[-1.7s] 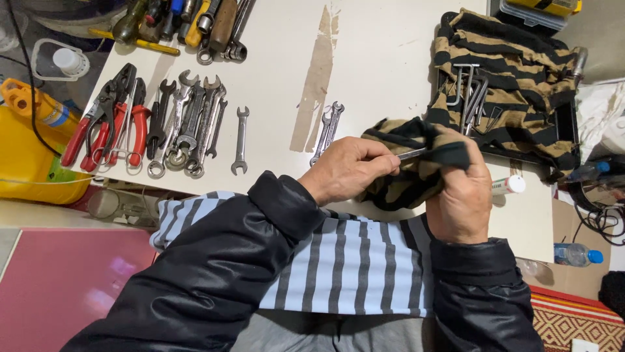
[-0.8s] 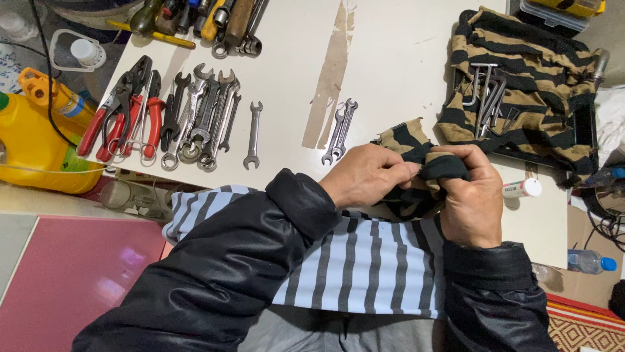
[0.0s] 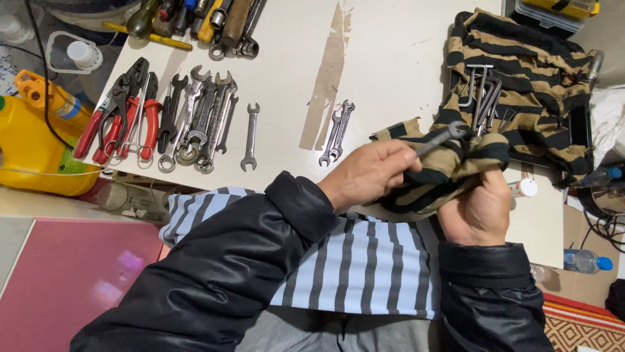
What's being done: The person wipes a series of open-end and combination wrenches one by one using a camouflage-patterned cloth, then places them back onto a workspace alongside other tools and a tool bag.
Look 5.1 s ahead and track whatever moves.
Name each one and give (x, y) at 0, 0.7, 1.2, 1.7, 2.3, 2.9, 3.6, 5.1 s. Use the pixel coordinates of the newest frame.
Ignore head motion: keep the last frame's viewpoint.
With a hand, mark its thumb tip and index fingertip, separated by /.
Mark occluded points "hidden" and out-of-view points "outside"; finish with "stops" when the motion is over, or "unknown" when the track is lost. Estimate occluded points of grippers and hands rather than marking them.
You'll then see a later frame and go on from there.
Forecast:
silver open-end wrench: (430, 146) (426, 164) (423, 165) (423, 159) (428, 164) (422, 163) (424, 162) (417, 163)
black and tan striped wiping cloth: (436, 170) (422, 167) (421, 166) (417, 165) (427, 167) (427, 169) (428, 169) (419, 166)
left hand: (408, 151)/(417, 169) (415, 173)/(417, 188) (412, 174)/(412, 193) (407, 168)/(407, 187) (409, 175)/(413, 178) (409, 174)/(410, 165) (410, 173)/(409, 165) (407, 174)/(405, 168)
right hand: (472, 159)/(473, 147) (450, 168)/(453, 167) (443, 166)/(446, 161) (427, 171)/(427, 168) (458, 163)/(457, 163) (457, 163)/(455, 162) (458, 163)/(462, 164) (433, 168)/(436, 163)

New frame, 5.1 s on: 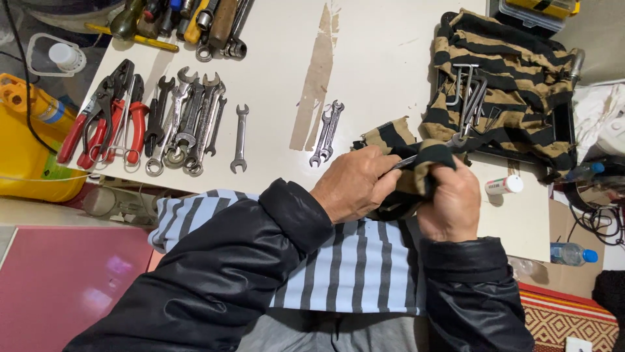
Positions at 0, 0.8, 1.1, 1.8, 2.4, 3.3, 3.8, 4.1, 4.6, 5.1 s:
silver open-end wrench: (409, 161) (419, 156) (414, 161) (414, 159) (416, 163) (416, 164) (420, 163) (417, 157) (421, 155) (415, 162)
left hand: (399, 172)/(398, 166) (399, 171)/(396, 167) (399, 173)/(399, 165) (397, 172)/(395, 166) (399, 175)/(393, 172) (400, 174)/(391, 177) (403, 176)/(404, 186) (397, 169)/(393, 188) (394, 171)/(398, 189) (398, 171)/(401, 189)
right hand: (426, 166)/(428, 161) (414, 169)/(416, 164) (439, 165)/(441, 164) (419, 168)/(421, 167) (446, 164)/(450, 168) (441, 164)/(442, 167) (445, 167)/(449, 168) (418, 171)/(422, 164) (418, 176)/(421, 164) (429, 169)/(432, 161)

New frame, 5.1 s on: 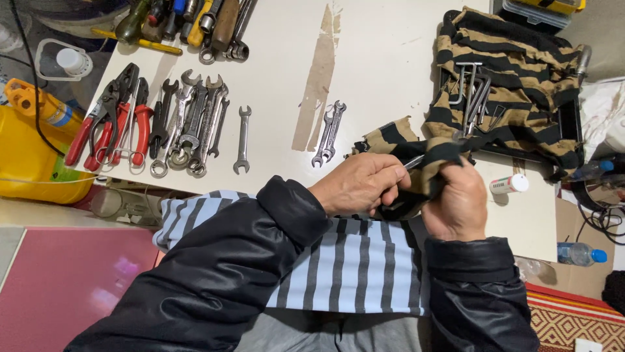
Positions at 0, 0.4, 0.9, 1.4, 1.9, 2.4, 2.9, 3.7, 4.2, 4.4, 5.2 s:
right hand: (429, 169)/(432, 161) (414, 176)/(417, 164) (434, 166)/(430, 158) (451, 159)/(453, 157) (429, 165)/(431, 157) (420, 171)/(420, 163) (421, 165)/(425, 160) (419, 167)/(422, 163) (427, 166)/(431, 160) (420, 171)/(423, 164) (417, 168)/(423, 165)

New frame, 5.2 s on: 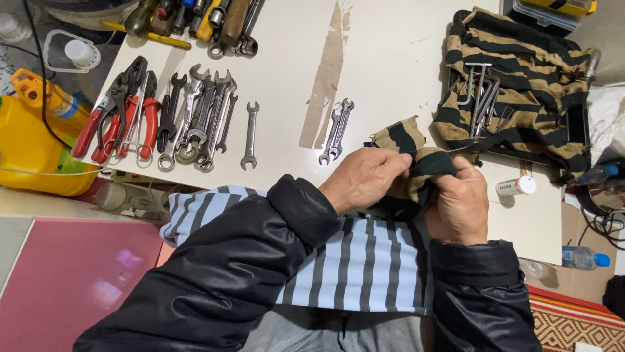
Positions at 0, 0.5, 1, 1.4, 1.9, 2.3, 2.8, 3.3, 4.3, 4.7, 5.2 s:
black and tan striped wiping cloth: (412, 164) (415, 166) (414, 167) (425, 171) (427, 168) (412, 164) (421, 163) (423, 166) (423, 165) (415, 164) (417, 163)
left hand: (405, 158)/(402, 179) (409, 161)/(409, 168) (407, 162)/(411, 162) (411, 165)/(414, 162) (409, 165)/(412, 165) (402, 161)/(407, 162) (407, 160)/(408, 174) (402, 160)/(403, 174) (416, 168)/(407, 193) (411, 168)/(398, 195) (408, 172)/(403, 192)
right hand: (425, 167)/(431, 165) (428, 170)/(434, 167) (427, 173)/(429, 166) (450, 165)/(452, 154) (455, 161)/(460, 154) (422, 174)/(423, 162) (431, 172)/(436, 160) (438, 168)/(444, 161) (438, 165)/(442, 161) (424, 169)/(426, 161) (425, 168)/(428, 160)

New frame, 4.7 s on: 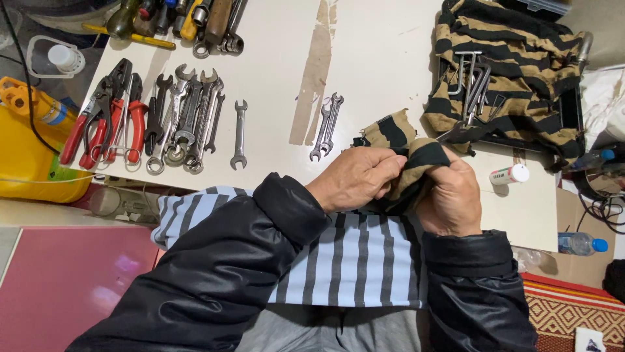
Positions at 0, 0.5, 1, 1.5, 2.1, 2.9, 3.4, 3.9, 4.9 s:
silver open-end wrench: (423, 149) (420, 150) (411, 154) (412, 153) (406, 148) (401, 158) (403, 159) stops
black and tan striped wiping cloth: (408, 157) (411, 157) (418, 160) (417, 158) (437, 161) (409, 155) (410, 160) (406, 164) (417, 178)
left hand: (403, 162)/(391, 191) (401, 167)/(397, 187) (398, 166)/(404, 175) (400, 167)/(400, 181) (388, 158)/(395, 161) (395, 165)/(393, 170) (399, 168)/(397, 171) stops
right hand: (417, 162)/(419, 155) (418, 161)/(421, 153) (434, 153)/(439, 153) (435, 152)/(434, 149) (492, 150)/(478, 138) (424, 155)/(429, 142) (426, 152)/(427, 142) (424, 157)/(417, 147) (438, 146)/(433, 142)

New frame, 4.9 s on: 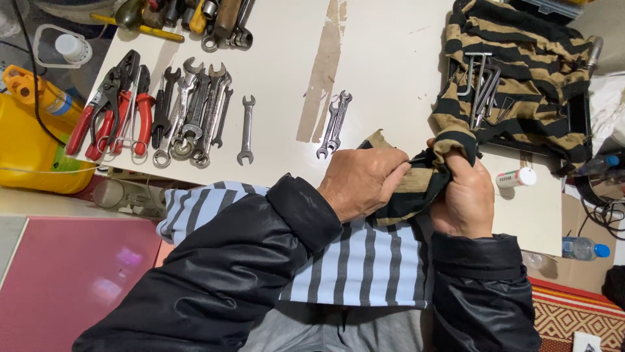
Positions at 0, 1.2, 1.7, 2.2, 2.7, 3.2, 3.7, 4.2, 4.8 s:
left hand: (406, 163)/(405, 166) (405, 167)/(395, 173) (405, 168)/(393, 174) (405, 169)/(398, 172) (406, 169)/(403, 170) (405, 168)/(403, 172) (406, 168)/(400, 171) (405, 170)/(399, 172) (408, 168)/(406, 172)

